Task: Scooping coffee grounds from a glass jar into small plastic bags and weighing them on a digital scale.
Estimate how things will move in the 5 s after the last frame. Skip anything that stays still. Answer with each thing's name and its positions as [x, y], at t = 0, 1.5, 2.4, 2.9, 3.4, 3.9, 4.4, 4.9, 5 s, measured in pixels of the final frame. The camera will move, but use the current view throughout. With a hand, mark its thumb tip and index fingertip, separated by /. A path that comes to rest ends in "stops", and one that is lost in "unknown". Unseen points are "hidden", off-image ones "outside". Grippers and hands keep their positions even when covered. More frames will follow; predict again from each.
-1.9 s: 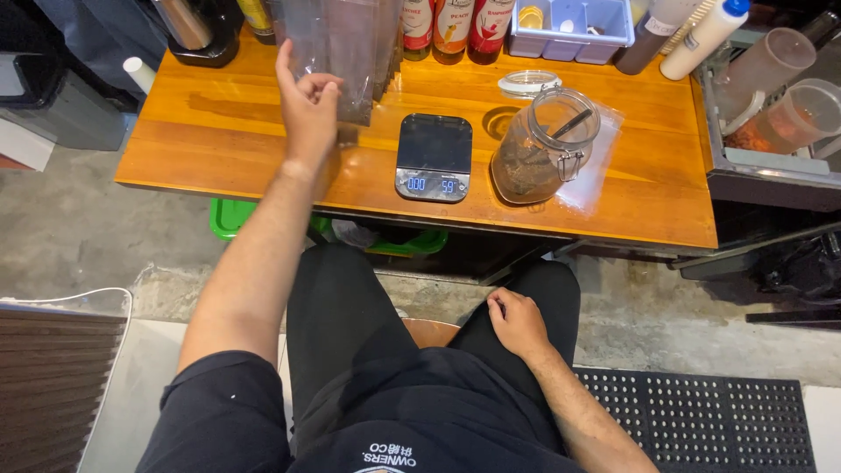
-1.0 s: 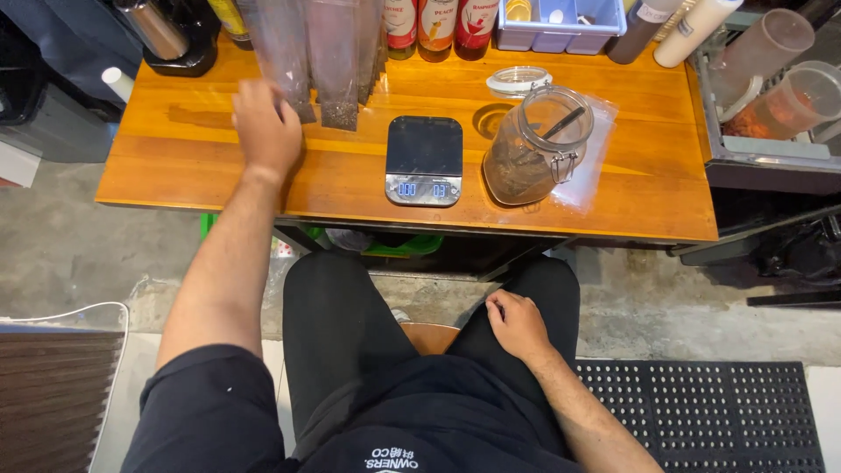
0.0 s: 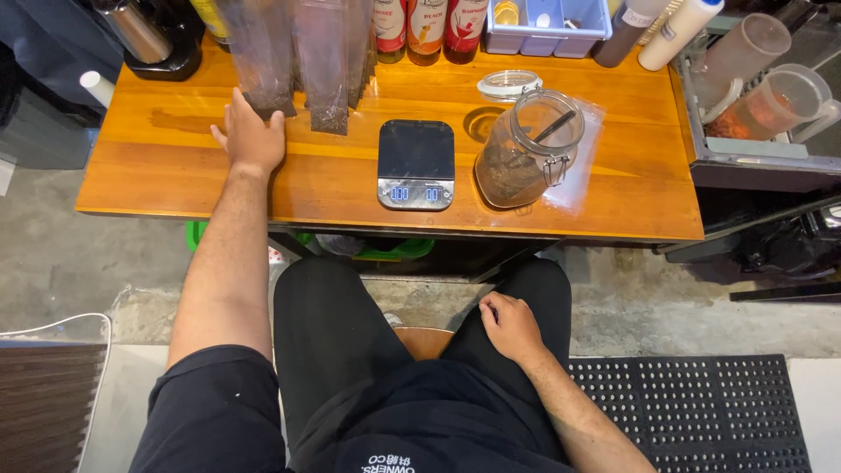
small clear plastic bag: hidden [577, 156] [461, 336] [451, 339] [433, 310] [430, 337] [427, 332] [448, 342] [436, 341]
left hand: [279, 117]/[236, 91] [310, 208]/[300, 179] [458, 342]/[453, 349] [429, 350]/[430, 349] [371, 297]/[382, 294] [427, 333]/[421, 339] [407, 313]/[420, 321] [429, 335]/[439, 305] [436, 334]/[452, 337]
right hand: [483, 307]/[480, 309] [581, 195]/[581, 198] [473, 329]/[469, 328] [486, 328]/[473, 332] [495, 308]/[479, 314] [432, 349]/[438, 359] [446, 338]/[432, 349] [445, 338]/[436, 347] [438, 340]/[439, 359]

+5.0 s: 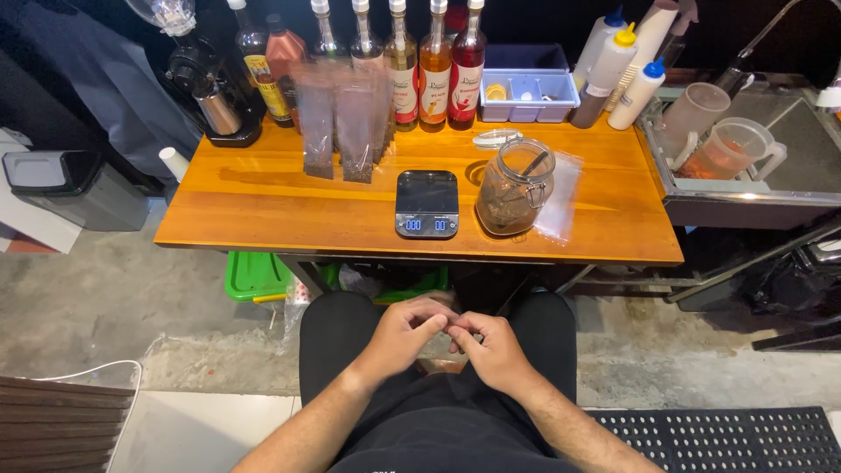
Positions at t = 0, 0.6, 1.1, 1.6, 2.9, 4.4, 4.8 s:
small clear plastic bag: [447, 326] [426, 305] [419, 311] [442, 317] [442, 317] [430, 314] [425, 301]
left hand: [446, 316]/[460, 321] [427, 296]/[438, 292] [413, 284]/[412, 296] [430, 306]/[423, 314] [425, 312]/[427, 311] [394, 296]/[401, 302] [401, 301]/[404, 297]
right hand: [449, 328]/[450, 345] [448, 332]/[438, 340] [442, 343]/[437, 348] [460, 331]/[471, 296] [464, 322]/[454, 316] [483, 314]/[459, 313] [490, 307]/[466, 296]

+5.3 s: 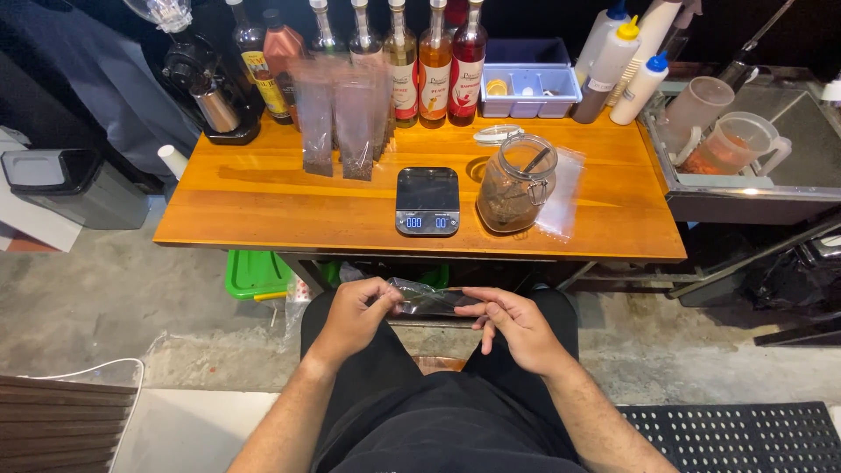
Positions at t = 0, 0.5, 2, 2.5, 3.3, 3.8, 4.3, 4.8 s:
small clear plastic bag: [426, 298] [426, 300] [404, 277] [393, 258] [384, 249] [386, 246] [386, 236] [378, 209]
left hand: [403, 294]/[402, 307] [400, 289]/[402, 296] [402, 288]/[429, 261] [425, 267]/[428, 262] [427, 260]/[422, 252] [425, 257]/[422, 251] [418, 233]/[417, 234] [399, 195]/[401, 198]
right hand: [489, 305]/[466, 291] [490, 307]/[465, 292] [451, 322]/[424, 303] [442, 321]/[415, 297] [439, 332]/[432, 281] [437, 338]/[429, 274] [464, 297]/[447, 276] [547, 153]/[550, 143]

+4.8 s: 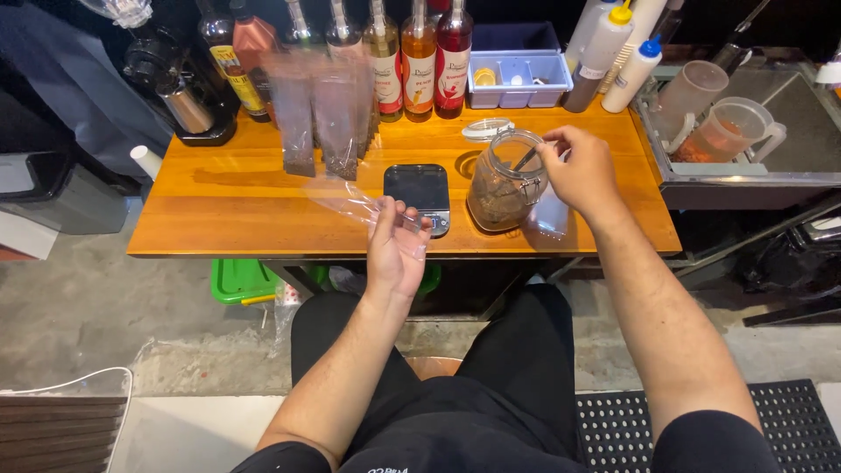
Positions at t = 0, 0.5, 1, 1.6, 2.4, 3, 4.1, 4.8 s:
small clear plastic bag: [364, 214] [363, 214] [361, 216] [364, 218] [358, 219] [361, 217] [361, 215] [407, 149]
long metal spoon: [526, 158] [527, 156] [525, 158] [525, 159] [506, 155] [503, 161] [526, 157] [557, 138]
left hand: [385, 199]/[388, 202] [384, 202]/[385, 205] [384, 207]/[382, 209] [385, 207]/[385, 211] [379, 206]/[380, 210] [381, 206]/[383, 210] [380, 205]/[384, 209] [414, 127]/[422, 136]
right hand: [539, 148]/[543, 137] [536, 133]/[548, 134] [563, 110]/[558, 109] [535, 141]/[535, 138] [515, 146]/[516, 139] [506, 152]/[503, 157] [533, 124]/[532, 144] [619, 114]/[597, 119]

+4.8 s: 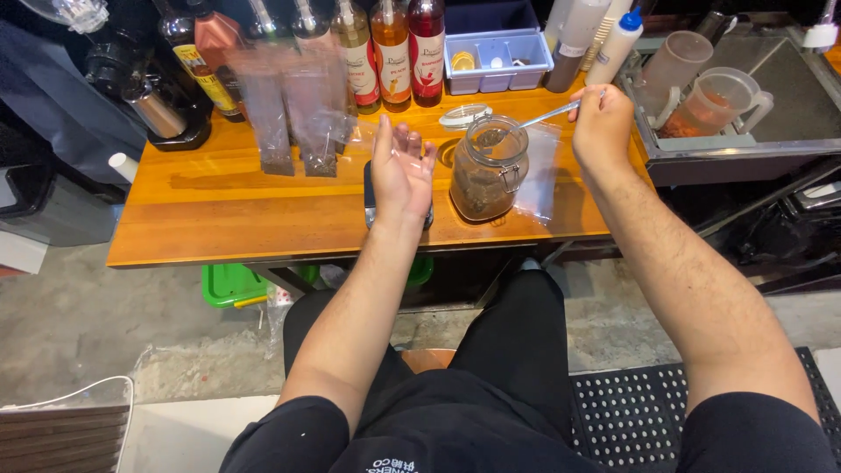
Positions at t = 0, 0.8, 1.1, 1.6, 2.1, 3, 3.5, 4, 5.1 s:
small clear plastic bag: [377, 142] [376, 149] [369, 154] [347, 166] [344, 187] [375, 158] [386, 156] [379, 165] [337, 196]
long metal spoon: [532, 121] [485, 128] [451, 135] [502, 107] [487, 147] [521, 136] [548, 100] [480, 136] [501, 142]
left hand: [383, 119]/[392, 127] [372, 137]/[394, 130] [364, 143]/[392, 136] [324, 155]/[349, 153] [335, 175]/[365, 172] [380, 147]/[397, 145] [392, 144]/[409, 140] [382, 150]/[402, 141] [315, 177]/[335, 178]
right hand: [594, 92]/[572, 99] [545, 88]/[525, 97] [505, 99]/[485, 109] [594, 91]/[556, 96] [498, 136]/[495, 142] [573, 107]/[552, 115] [617, 73]/[592, 78] [539, 99]/[519, 109] [515, 115]/[512, 134]

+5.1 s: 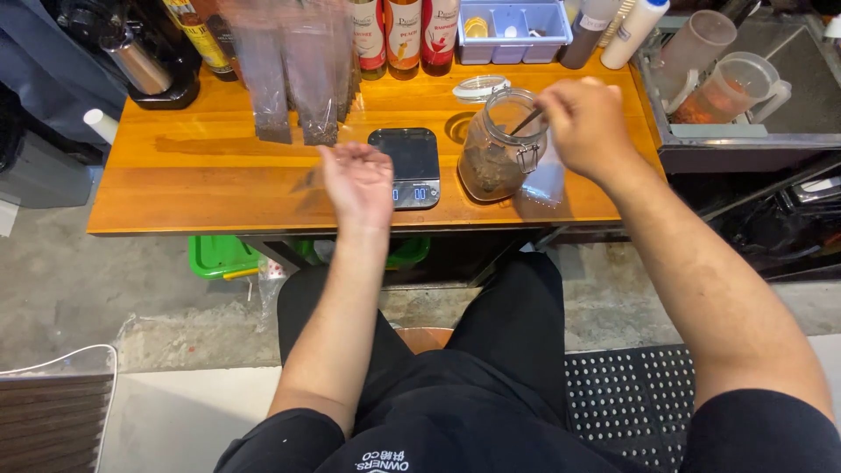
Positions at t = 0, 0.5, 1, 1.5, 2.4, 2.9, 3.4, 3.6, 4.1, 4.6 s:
small clear plastic bag: [342, 171] [372, 148] [391, 133] [393, 139] [358, 148] [390, 160] [438, 172] [430, 162] [429, 174] [391, 138]
long metal spoon: [526, 122] [534, 122] [571, 96] [543, 105] [552, 104] [528, 118] stops
left hand: [318, 149]/[341, 151] [376, 131]/[391, 129] [398, 112]/[411, 111] [407, 121]/[417, 120] [336, 123]/[356, 124] [376, 141]/[398, 140] [401, 157]/[457, 160] [394, 197]/[420, 210] [414, 179]/[415, 178] [390, 140]/[390, 137]
right hand: [540, 93]/[533, 114] [560, 87]/[545, 103] [637, 81]/[620, 77] [607, 78]/[589, 81] [646, 100]/[614, 105] [559, 108]/[566, 91] [460, 159]/[453, 156] [454, 141]/[451, 140] [450, 136]/[444, 117] [483, 277]/[482, 279]

